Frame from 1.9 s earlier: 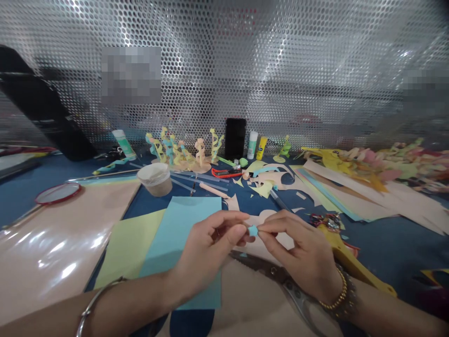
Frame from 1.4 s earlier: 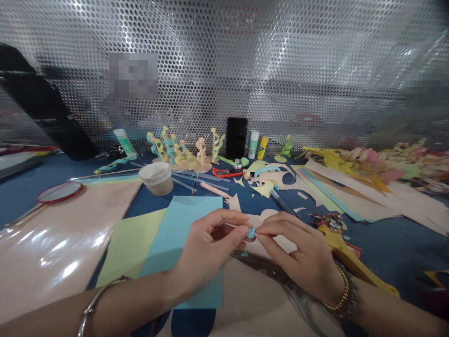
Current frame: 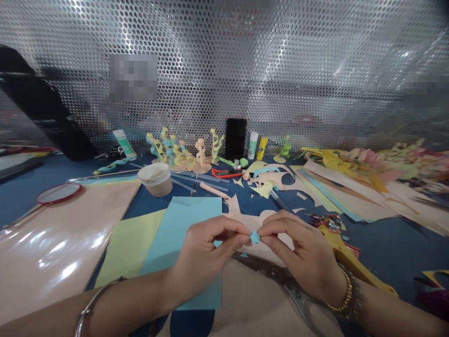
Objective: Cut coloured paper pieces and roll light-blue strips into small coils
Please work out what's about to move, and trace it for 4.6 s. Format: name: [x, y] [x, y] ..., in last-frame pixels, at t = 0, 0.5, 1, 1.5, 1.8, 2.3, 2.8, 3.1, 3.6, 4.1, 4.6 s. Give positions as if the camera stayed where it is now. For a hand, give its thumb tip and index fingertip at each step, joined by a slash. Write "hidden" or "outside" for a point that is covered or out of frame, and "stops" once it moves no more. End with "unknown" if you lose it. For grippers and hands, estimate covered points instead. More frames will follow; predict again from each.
small light-blue paper star: [255, 238] [254, 241] [257, 230] [251, 230] [251, 231] [253, 234] [252, 232] [252, 231] [251, 228] [252, 231] [254, 234]
left hand: [247, 235]/[250, 240] [244, 235]/[249, 244] [250, 237]/[249, 233] [250, 228]/[246, 231] [251, 227]/[247, 233] [253, 229]/[249, 236] [253, 229]/[251, 231] [254, 232]/[250, 229] [252, 228]/[247, 226] [251, 229]/[249, 229] [249, 231]/[250, 235]

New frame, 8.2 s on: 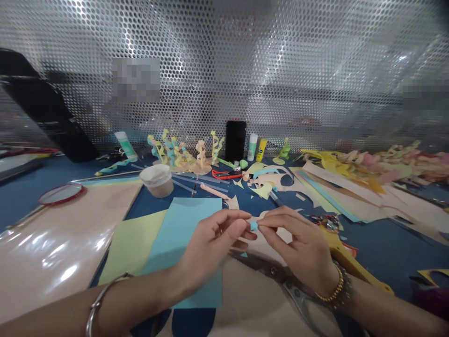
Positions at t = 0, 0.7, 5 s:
small light-blue paper star: [253, 226] [257, 230] [268, 241]
left hand: [249, 224]/[252, 222] [258, 225]/[250, 227] [210, 292]/[218, 244]
right hand: [263, 226]/[259, 232] [261, 226]/[255, 228] [283, 272]/[273, 264]

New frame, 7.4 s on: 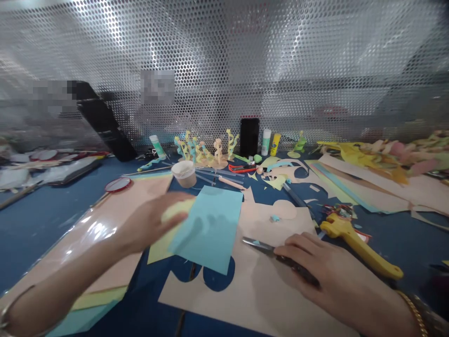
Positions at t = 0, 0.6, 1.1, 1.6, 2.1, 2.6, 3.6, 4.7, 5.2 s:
pale yellow paper sheet: [170, 227] [214, 228] [252, 228] [270, 265] [265, 269] [264, 254] [262, 254] [264, 254] [264, 258]
large metal scissors: [286, 257] [292, 260] [316, 255] stops
right hand: [296, 265]/[275, 256] [310, 270]/[283, 255] [310, 254]/[295, 227] [311, 273]/[285, 278] [299, 288]/[292, 288] [296, 264]/[288, 246] [283, 291]/[266, 271] [287, 299]/[273, 284] [311, 292]/[300, 283]

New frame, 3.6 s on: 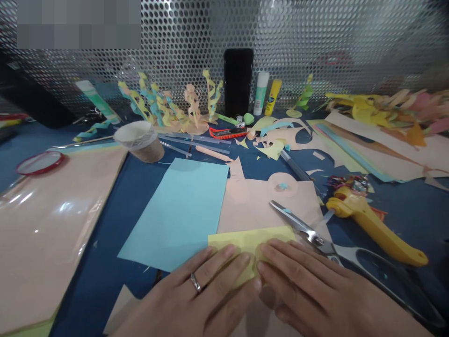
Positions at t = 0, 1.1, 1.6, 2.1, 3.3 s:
pale yellow paper sheet: [253, 253] [254, 253] [254, 261] [255, 267] hidden
right hand: [280, 302]/[256, 271] [285, 313]/[265, 286] [322, 310]/[300, 284] unknown

